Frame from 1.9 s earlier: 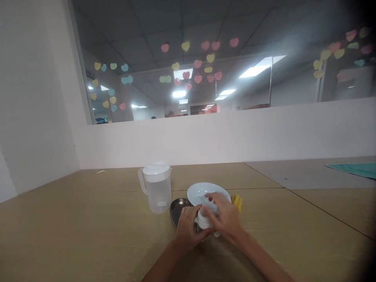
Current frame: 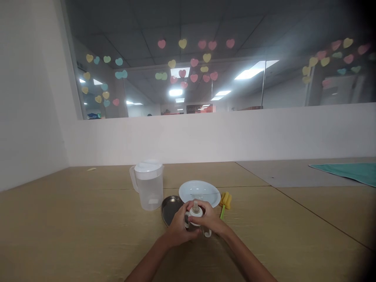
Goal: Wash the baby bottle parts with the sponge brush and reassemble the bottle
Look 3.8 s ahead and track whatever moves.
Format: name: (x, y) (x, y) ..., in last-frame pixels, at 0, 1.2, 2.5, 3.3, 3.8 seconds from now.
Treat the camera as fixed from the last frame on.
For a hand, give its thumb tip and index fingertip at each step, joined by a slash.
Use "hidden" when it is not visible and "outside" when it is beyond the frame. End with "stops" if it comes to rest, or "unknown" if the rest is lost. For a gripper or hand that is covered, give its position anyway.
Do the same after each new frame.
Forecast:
white screw collar: (196, 212) (197, 215) (221, 185) (211, 193) (211, 193)
clear silicone nipple: (196, 205) (197, 208) (229, 188) (217, 197) (218, 195)
left hand: (201, 232)/(196, 204) (205, 238)/(203, 211) (201, 234)/(193, 200) (202, 233)/(194, 200) (199, 214)/(189, 190)
right hand: (189, 219)/(189, 210) (193, 227)/(186, 214) (216, 187)/(219, 179) (207, 194)/(209, 187) (210, 190)/(211, 191)

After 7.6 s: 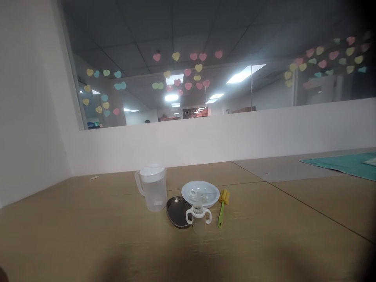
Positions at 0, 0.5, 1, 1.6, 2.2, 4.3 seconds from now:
translucent plastic pitcher: (154, 188) (154, 188) (154, 184) (164, 181) (168, 183) (152, 188)
yellow sponge brush with green handle: (223, 206) (223, 206) (223, 206) (223, 206) (223, 206) (227, 188)

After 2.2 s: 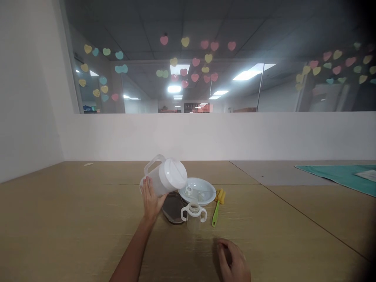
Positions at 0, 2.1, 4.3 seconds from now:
translucent plastic pitcher: (166, 178) (150, 183) (150, 183)
yellow sponge brush with green handle: (219, 205) (227, 188) (216, 180)
left hand: (166, 190)/(150, 178) (188, 188)/(189, 190) (209, 162)/(202, 126)
right hand: (220, 243)/(217, 242) (228, 196)/(229, 193) (220, 192)/(219, 187)

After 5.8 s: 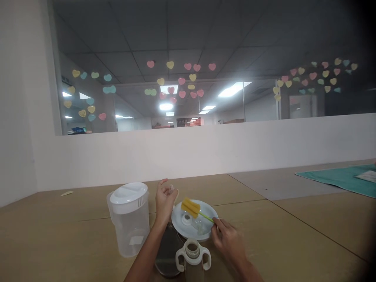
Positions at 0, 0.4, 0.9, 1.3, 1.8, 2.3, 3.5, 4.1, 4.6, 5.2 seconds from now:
yellow sponge brush with green handle: (199, 213) (200, 208) (204, 207) (203, 207) (206, 204) (207, 205) (194, 218) (199, 212) (201, 211) (207, 206)
weighted bottle straw: (173, 192) (186, 199) (162, 241) (157, 252) (160, 261) stops
clear bottle cap: (201, 227) (201, 227) (201, 227) (201, 227) (201, 227) (191, 211) (177, 203) (161, 227) (160, 233) (160, 233)
left hand: (176, 188)/(168, 179) (180, 199)/(178, 175) (168, 223)/(175, 211) (162, 232)/(170, 221) (187, 218)/(191, 208) (192, 214)/(195, 208) (185, 199)/(179, 185) (168, 218)/(165, 213) (186, 218)/(187, 219) (195, 223)/(197, 220)
right hand: (218, 223)/(213, 220) (216, 222)/(212, 218) (218, 221)/(215, 218) (217, 221)/(215, 218) (220, 220)/(219, 214) (220, 221)/(219, 218) (212, 228)/(208, 222) (215, 223)/(212, 221) (217, 223)/(214, 220) (220, 221)/(217, 219)

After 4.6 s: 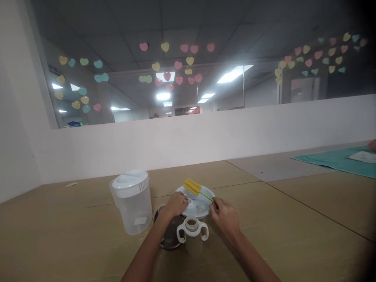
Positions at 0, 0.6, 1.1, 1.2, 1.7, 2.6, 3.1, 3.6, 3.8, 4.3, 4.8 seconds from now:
baby bottle with white handles: (193, 235) (193, 235) (193, 235) (193, 235) (193, 235) (193, 235) (193, 235) (193, 235) (193, 235) (193, 235) (206, 246)
white screw collar: (189, 204) (189, 204) (189, 204) (189, 204) (189, 204) (185, 203) (163, 219) (169, 235) stops
clear silicone nipple: hidden (191, 203) (176, 195) (172, 206) (167, 232) stops
yellow sponge brush with green handle: (200, 193) (205, 189) (203, 191) (205, 189) (202, 196) (201, 194) (199, 199) (198, 202) (199, 201) (203, 191) (202, 193)
left hand: (186, 200)/(187, 201) (195, 204)/(197, 201) (175, 192)/(178, 182) (173, 203)/(178, 196) (169, 219)/(175, 212) (189, 198)/(189, 191) (168, 215)/(173, 207) (168, 230)/(173, 221) (168, 231)/(173, 223) (189, 250)/(199, 218) (213, 272)/(215, 233)
right hand: (215, 202)/(212, 201) (218, 201)/(215, 199) (217, 202)/(214, 200) (218, 202)/(216, 201) (217, 203)/(213, 202) (218, 200)/(217, 204) (218, 201)/(218, 208) (217, 200)/(218, 207) stops

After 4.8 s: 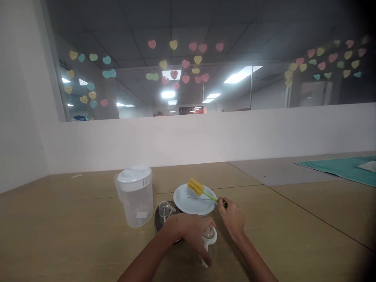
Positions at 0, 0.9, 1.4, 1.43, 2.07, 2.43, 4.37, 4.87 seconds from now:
baby bottle with white handles: (207, 241) (176, 189) (187, 202) (187, 202) (175, 184) (205, 218) (202, 234) (202, 234)
yellow sponge brush with green handle: (204, 192) (204, 194) (204, 202) (204, 202) (217, 185) (216, 198) (216, 217) (216, 217)
weighted bottle straw: (170, 214) (170, 214) (170, 214) (170, 214) (170, 214) hidden hidden (185, 183)
thin wire straw brush: hidden hidden hidden hidden (198, 199) hidden (202, 182) (198, 170)
left hand: (212, 267)/(215, 232) (183, 191)/(186, 176) (193, 203)/(201, 192) (194, 204)/(203, 192) (180, 186)/(180, 168) (210, 220)/(205, 186) unknown
right hand: (221, 198)/(220, 204) (223, 195)/(222, 208) (215, 199)/(217, 207) (215, 199)/(216, 207) (232, 196)/(229, 200) (221, 212)/(222, 208) (199, 172)/(200, 182) (192, 163)/(196, 180)

